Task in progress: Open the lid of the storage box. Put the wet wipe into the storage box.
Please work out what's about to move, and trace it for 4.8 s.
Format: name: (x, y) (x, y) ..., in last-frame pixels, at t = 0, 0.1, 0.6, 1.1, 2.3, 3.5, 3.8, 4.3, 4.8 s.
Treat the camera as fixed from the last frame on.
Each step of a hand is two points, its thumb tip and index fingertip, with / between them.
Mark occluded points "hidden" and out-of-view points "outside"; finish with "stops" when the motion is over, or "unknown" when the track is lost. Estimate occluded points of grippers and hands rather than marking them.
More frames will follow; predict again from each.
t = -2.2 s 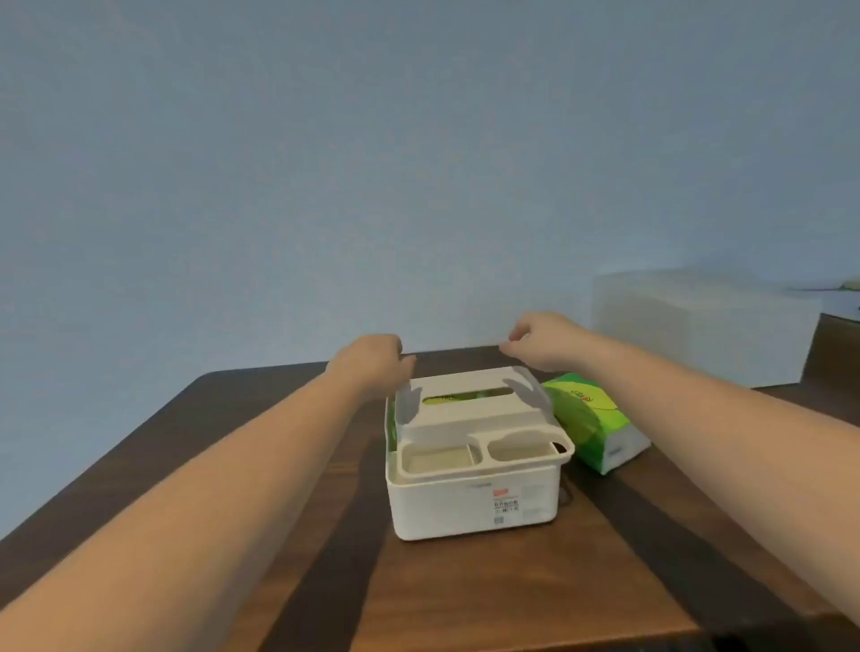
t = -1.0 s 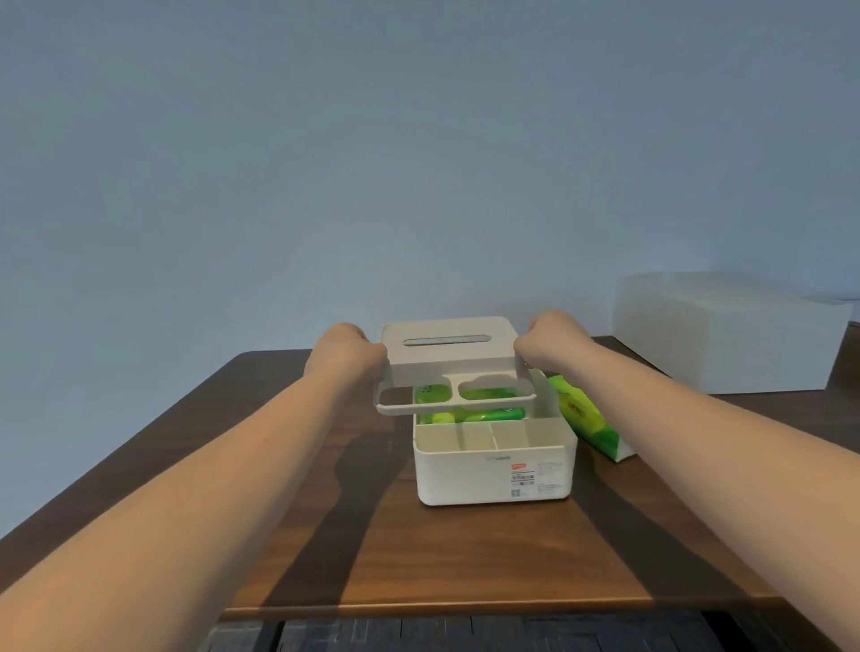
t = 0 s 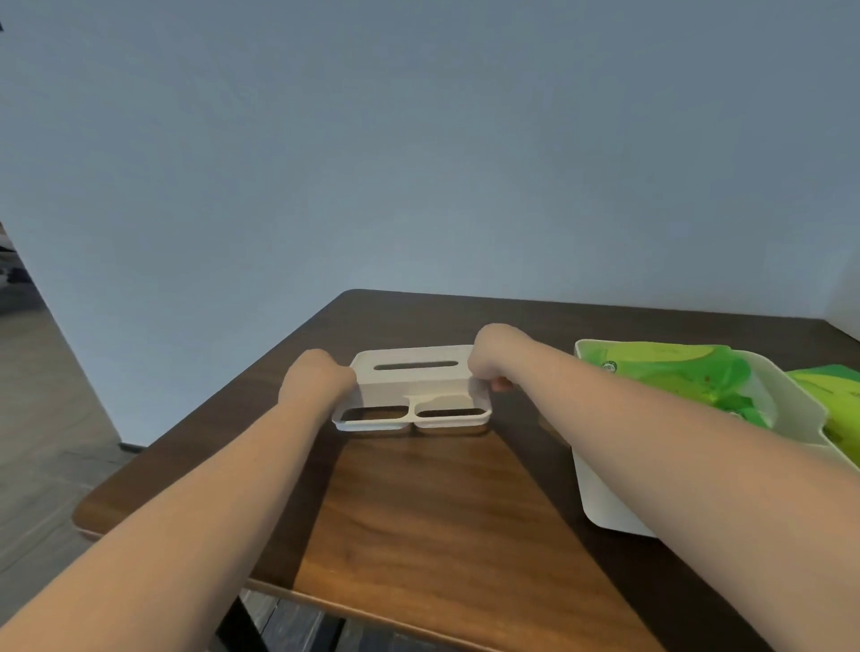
flat green wipe pack: (675, 374) (675, 374) (675, 374) (675, 374) (656, 273) (596, 342) stops
thick green wipe pack: (829, 403) (829, 403) (829, 403) (829, 403) (830, 375) (701, 388) (723, 390) stops
left hand: (336, 380)/(337, 384) (335, 378)/(336, 385) (354, 351)/(359, 353) (584, 328)/(558, 349) (580, 253)/(580, 269) (533, 359)/(534, 366) (498, 331)/(493, 337) (368, 359)/(364, 362) (354, 363)/(353, 372)
right hand: (485, 389)/(496, 388) (479, 387)/(491, 388) (505, 351)/(504, 367) (760, 289)/(741, 285) (816, 377)/outside (701, 417)/(654, 335) (677, 383)/(646, 335) (492, 354)/(485, 349) (458, 377)/(466, 374)

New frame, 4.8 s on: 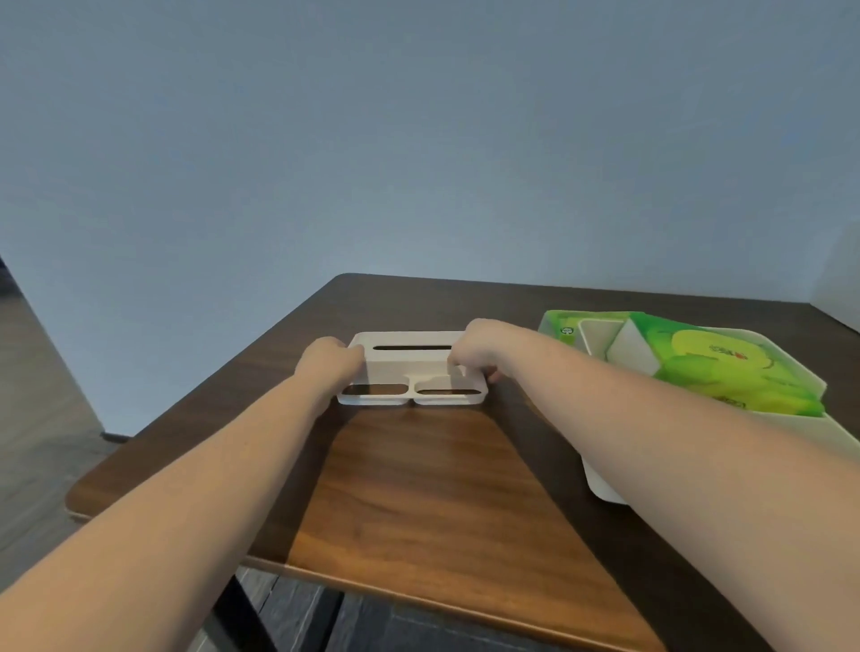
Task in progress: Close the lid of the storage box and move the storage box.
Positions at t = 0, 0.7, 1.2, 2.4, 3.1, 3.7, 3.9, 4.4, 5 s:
white slotted box lid: (411, 367) (549, 286) (760, 345) (703, 378) (712, 382) (736, 395) (732, 391) (739, 394) (789, 385)
white storage box: (726, 428) (726, 428) (726, 428) (726, 428) (726, 428) (716, 482) (710, 477) (720, 479) (758, 469)
thick green wipe pack: (719, 364) (719, 364) (719, 364) (719, 364) (719, 364) (719, 364) (719, 364) (719, 364) (767, 356)
left hand: (354, 346)/(353, 356) (449, 264)/(437, 282) (614, 305)/(605, 311) (574, 353)/(582, 323) (608, 334)/(592, 357) (600, 400)/(628, 386) (592, 406)/(627, 391) (627, 405)/(645, 409) (627, 394)/(624, 421)
right hand: (460, 360)/(466, 358) (605, 273)/(618, 283) (827, 312)/outside (813, 401)/(826, 407) (807, 393)/(793, 405) (822, 425)/(775, 402) (821, 420)/(776, 393) (820, 427)/(781, 405) outside

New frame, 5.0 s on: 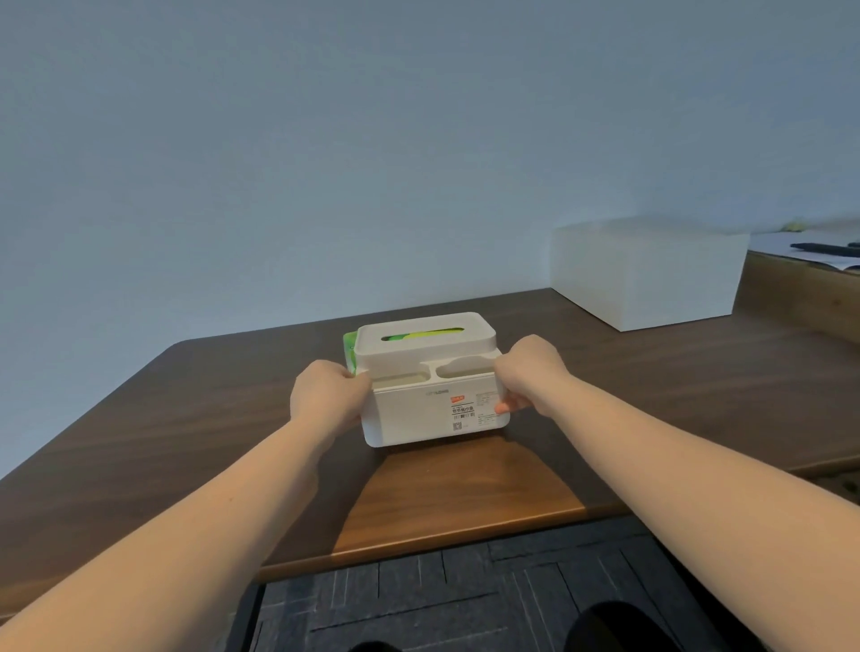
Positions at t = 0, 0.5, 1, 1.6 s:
white slotted box lid: (427, 350) (500, 307) (522, 276) (527, 265)
white storage box: (435, 409) (510, 350) (528, 308) (534, 292)
thick green wipe pack: (426, 335) (504, 286) (519, 257) (527, 251)
left hand: (361, 384)/(352, 402) (448, 326)/(446, 346) (478, 299)/(478, 310) (490, 275)/(498, 302)
right hand: (505, 369)/(505, 371) (560, 348)/(562, 336) (580, 294)/(575, 296) (581, 272)/(583, 279)

